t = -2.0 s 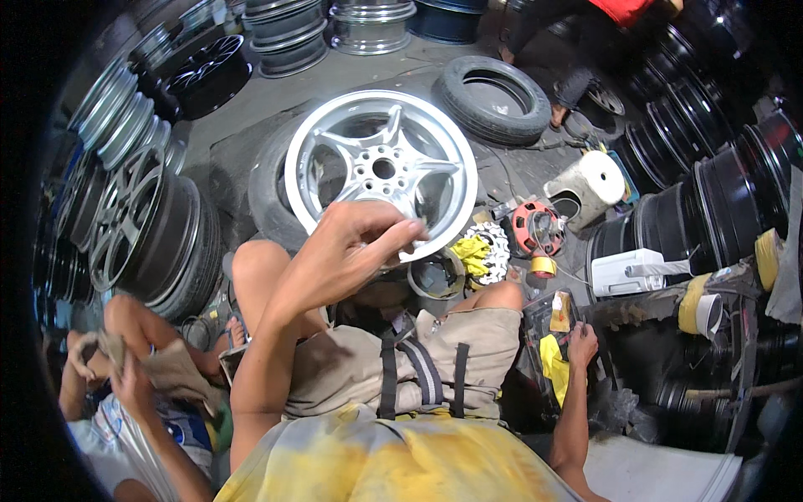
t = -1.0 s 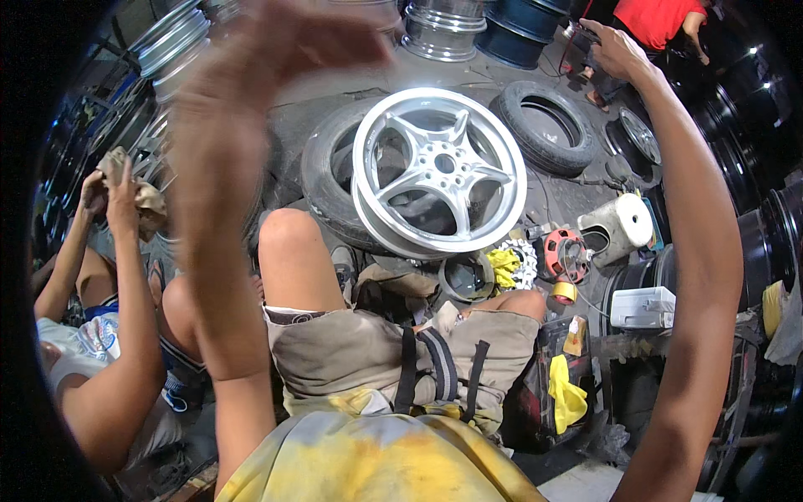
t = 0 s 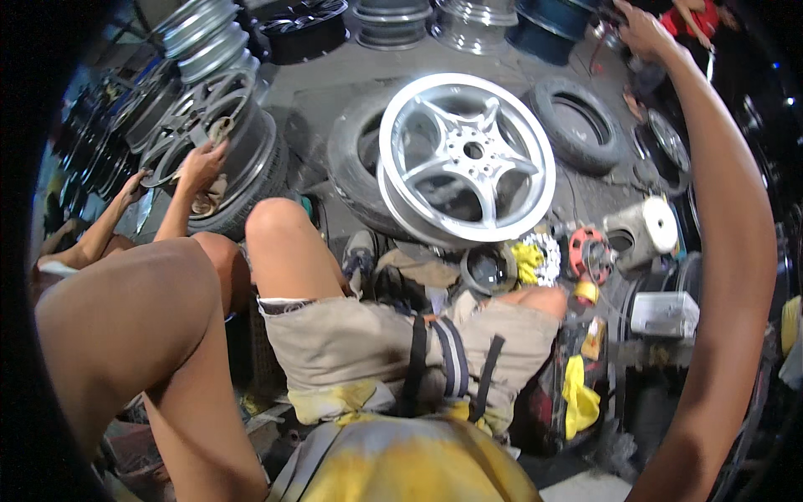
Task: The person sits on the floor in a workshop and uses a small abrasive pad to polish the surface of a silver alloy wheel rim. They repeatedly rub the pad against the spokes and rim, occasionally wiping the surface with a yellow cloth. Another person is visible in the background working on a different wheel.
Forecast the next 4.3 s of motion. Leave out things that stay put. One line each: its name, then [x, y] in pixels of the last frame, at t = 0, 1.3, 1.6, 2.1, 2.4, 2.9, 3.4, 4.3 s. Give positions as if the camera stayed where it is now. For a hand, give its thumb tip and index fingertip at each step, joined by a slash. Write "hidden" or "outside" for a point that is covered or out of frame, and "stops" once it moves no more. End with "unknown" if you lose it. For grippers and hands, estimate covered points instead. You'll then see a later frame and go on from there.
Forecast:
yellow cloth: [527, 261] [532, 258] [559, 243] [564, 251] [533, 285] [531, 268] [523, 269] [505, 257]
small metal scraper blade: [610, 15] [561, 255] [605, 258] [598, 282] [589, 309] [577, 304] [569, 298] [553, 303]
left hand: [212, 152]/[222, 143] [434, 328]/[428, 320] [456, 329]/[449, 322] [541, 309]/[539, 284] [532, 323]/[533, 308] [544, 286]/[522, 304] [537, 265]/[529, 293] [515, 237]/[513, 258]
right hand: [635, 25]/outside [551, 260]/[551, 265] [591, 255]/[590, 259] [592, 291]/[598, 291] [550, 304]/[561, 301] [538, 329]/[545, 294] [551, 298]/[550, 277] [561, 308]/[547, 312]

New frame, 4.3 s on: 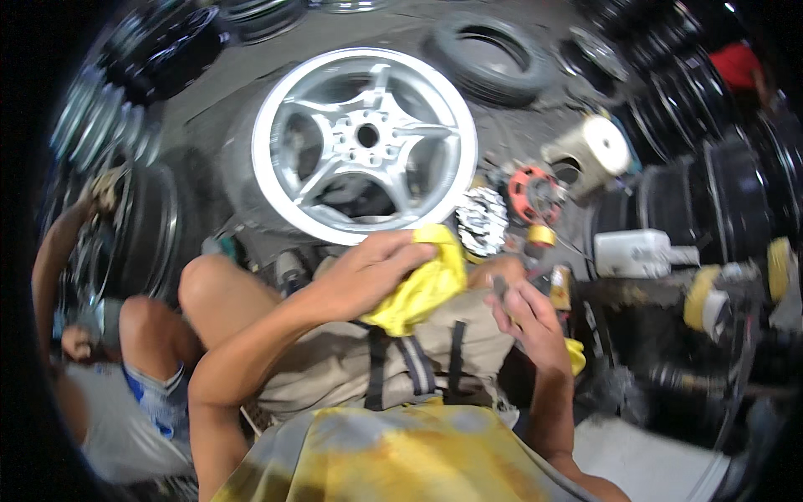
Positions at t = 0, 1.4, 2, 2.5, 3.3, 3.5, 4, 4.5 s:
yellow cloth: [422, 286] [445, 340] [442, 326] [412, 305] [399, 297] stops
yellow-brown sandpaper piece with putty: [561, 289] [561, 289] [561, 289] [561, 289] [561, 289] [561, 289] [547, 295] [510, 267]
small metal scraper blade: [502, 291] [483, 346] hidden hidden [580, 274] [570, 267] [574, 278] [574, 260]
left hand: [432, 248]/[439, 267] [457, 310]/[451, 321] [456, 335]/[446, 320] [447, 379]/[433, 367] [368, 325]/[378, 303] [366, 328]/[373, 311] [377, 328]/[379, 326] [416, 293]/[421, 281]
right hand: [511, 296]/[497, 302] [479, 350]/[478, 346] [466, 335]/[461, 330] [464, 382]/[481, 379] [573, 277]/[577, 269] [567, 275]/[570, 261] [571, 284]/[574, 277] [553, 279]/[555, 268]

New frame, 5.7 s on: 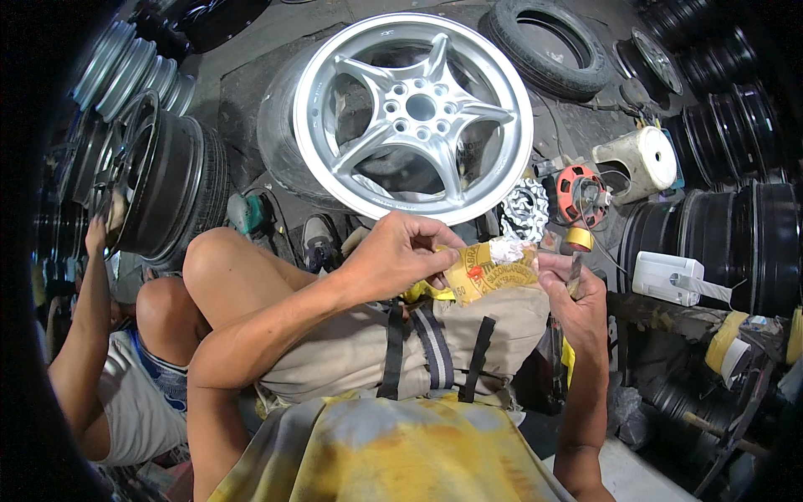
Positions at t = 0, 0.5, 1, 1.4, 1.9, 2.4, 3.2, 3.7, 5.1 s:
yellow-brown sandpaper piece with putty: [492, 269] [414, 45] [409, 73] [449, 110] [481, 164] [485, 174] [463, 142] [402, 81] [412, 86]
small metal scraper blade: [575, 274] [521, 271] [454, 243] [454, 244] [498, 234] [466, 216] [488, 224] [480, 218] [478, 217]
left hand: [457, 257]/[462, 255] [363, 49]/[372, 40] [367, 67]/[373, 62] [410, 106]/[416, 106] [443, 158]/[446, 160] [450, 171]/[453, 172] [426, 137]/[428, 136] [368, 81]/[371, 77] [377, 87]/[377, 81]
right hand: [544, 276]/[540, 265] [508, 268]/[505, 259] [460, 247]/[460, 219] [462, 256]/[468, 240] [502, 243]/[502, 224] [480, 234]/[480, 211] [492, 235]/[491, 215] [494, 221]/[487, 207] [491, 217]/[479, 210]

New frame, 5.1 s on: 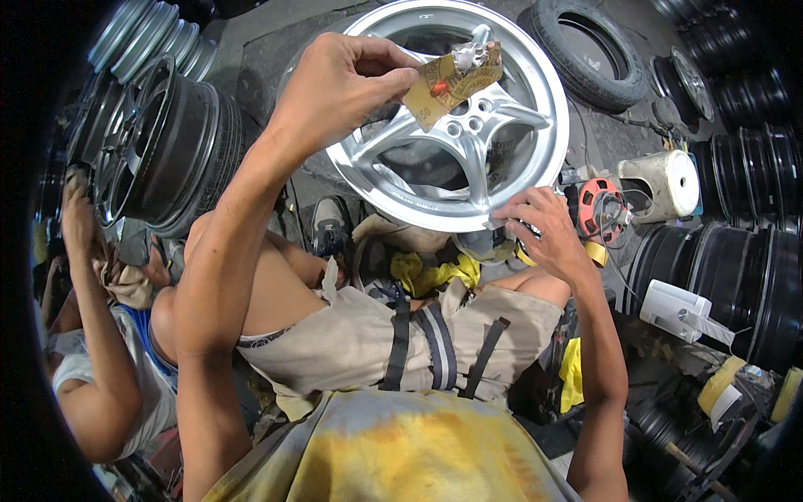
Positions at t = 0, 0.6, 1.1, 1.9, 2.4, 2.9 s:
yellow-brown sandpaper piece with putty: [454, 80] [464, 203] [453, 301] [483, 288] hidden hidden
small metal scraper blade: [501, 223] [541, 240] [551, 177] [552, 260] [546, 243] [546, 232]
left hand: [415, 76]/[416, 69] [440, 183]/[448, 182] [435, 285]/[434, 278] [445, 282]/[444, 282] [425, 306]/[428, 307] [383, 335]/[385, 331]
right hand: [514, 226]/[503, 216] [548, 249]/[545, 236] [558, 185]/[566, 160] [548, 248]/[543, 245] [544, 242]/[544, 234] [539, 231]/[543, 219]

